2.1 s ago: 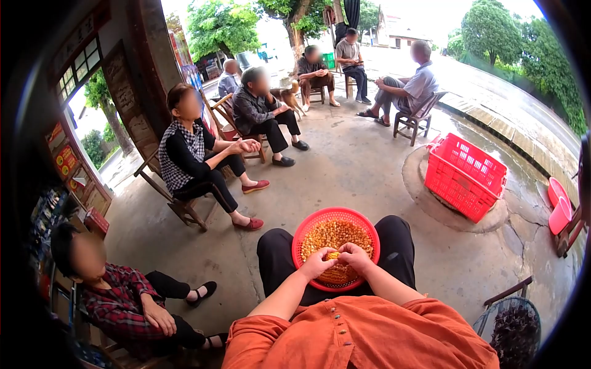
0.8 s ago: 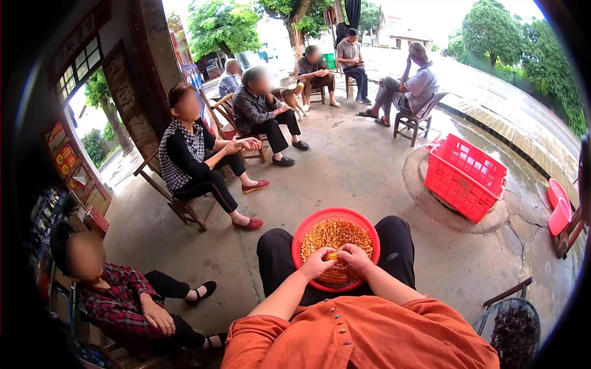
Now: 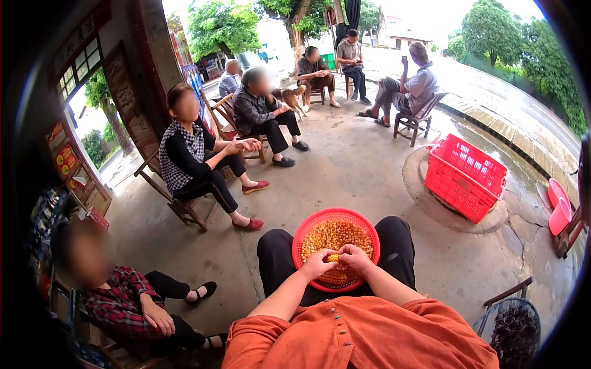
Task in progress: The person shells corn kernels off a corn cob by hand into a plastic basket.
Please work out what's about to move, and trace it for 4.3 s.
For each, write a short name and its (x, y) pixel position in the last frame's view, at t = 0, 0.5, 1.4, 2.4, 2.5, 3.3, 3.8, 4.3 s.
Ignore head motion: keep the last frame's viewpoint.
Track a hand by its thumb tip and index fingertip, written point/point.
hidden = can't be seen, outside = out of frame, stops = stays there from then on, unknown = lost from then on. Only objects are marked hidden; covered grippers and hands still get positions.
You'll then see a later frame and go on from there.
partly shelled corn cob: (332, 258) (332, 258) (332, 256) (328, 253) (328, 253) (323, 246) (315, 245) (320, 247)
left hand: (337, 264)/(337, 254) (336, 263)/(337, 253) (335, 260)/(336, 251) (332, 259)/(332, 246) (332, 260)/(333, 246) (317, 247)/(324, 238) (310, 239)/(314, 242) (314, 241)/(319, 247)

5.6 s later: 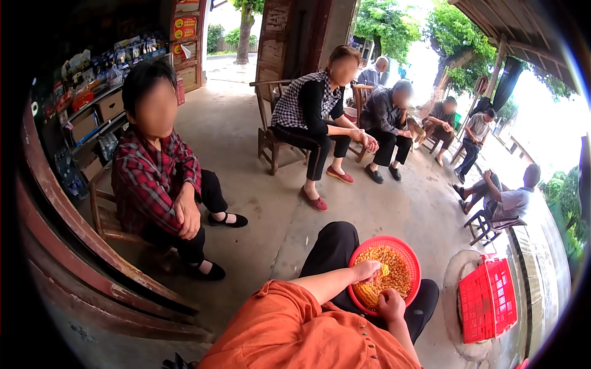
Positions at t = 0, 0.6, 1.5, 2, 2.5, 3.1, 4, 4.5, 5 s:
left hand: (380, 264)/(379, 272) (379, 264)/(379, 273) (380, 262)/(383, 264) (381, 271)/(386, 273) (386, 273)/(384, 278) (382, 278)/(380, 280) stops
right hand: (382, 295)/(383, 295) (381, 296)/(383, 296) (385, 296)/(386, 296) (390, 282)/(391, 278) (388, 284)/(391, 276) (380, 286)/(386, 278) stops

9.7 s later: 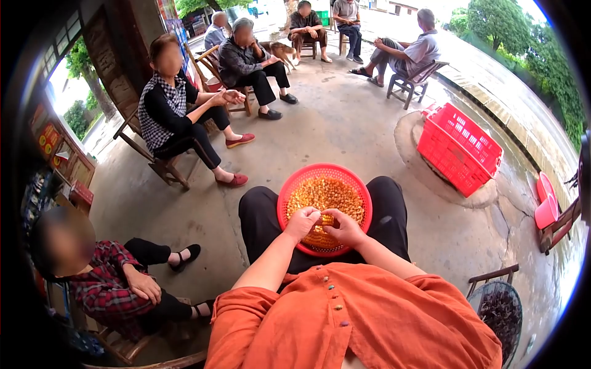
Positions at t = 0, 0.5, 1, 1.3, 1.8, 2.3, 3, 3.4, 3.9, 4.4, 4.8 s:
partly shelled corn cob: (325, 220) (327, 216) (329, 213) (326, 215) (324, 214) (324, 195) (319, 186) (320, 185) (323, 185) (321, 191) (323, 185)
left hand: (320, 212)/(322, 214) (322, 214)/(324, 214) (325, 218)/(326, 213) (325, 213)/(324, 215) (322, 210)/(321, 214) (321, 196)/(323, 197) (313, 187)/(319, 190) (316, 182)/(318, 186) (319, 185)/(320, 187) (316, 189)/(317, 193) (316, 186)/(321, 186)
right hand: (325, 229)/(324, 213) (327, 226)/(328, 208) (330, 220)/(329, 204) (329, 221)/(328, 206) (325, 217)/(325, 207) (326, 204)/(318, 191) (321, 188)/(317, 178) (322, 187)/(319, 178) (324, 189)/(322, 182) (323, 193)/(321, 184) (323, 183)/(322, 180)

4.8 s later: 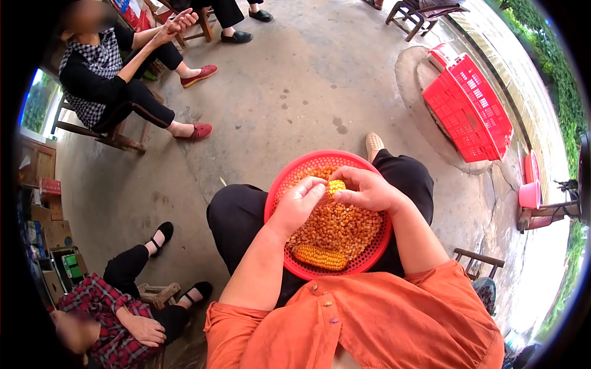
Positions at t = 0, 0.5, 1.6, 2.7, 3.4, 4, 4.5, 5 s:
left hand: (321, 188)/(327, 184) (309, 178)/(321, 181) (319, 196)/(322, 190) (317, 188)/(318, 191) (325, 195)/(327, 191) stops
right hand: (336, 198)/(331, 182) (338, 196)/(332, 174) (344, 178)/(340, 167) (348, 183)/(345, 170) (338, 176)/(338, 172) (337, 177)/(336, 174) (339, 174)/(340, 172) (335, 178)/(337, 175)

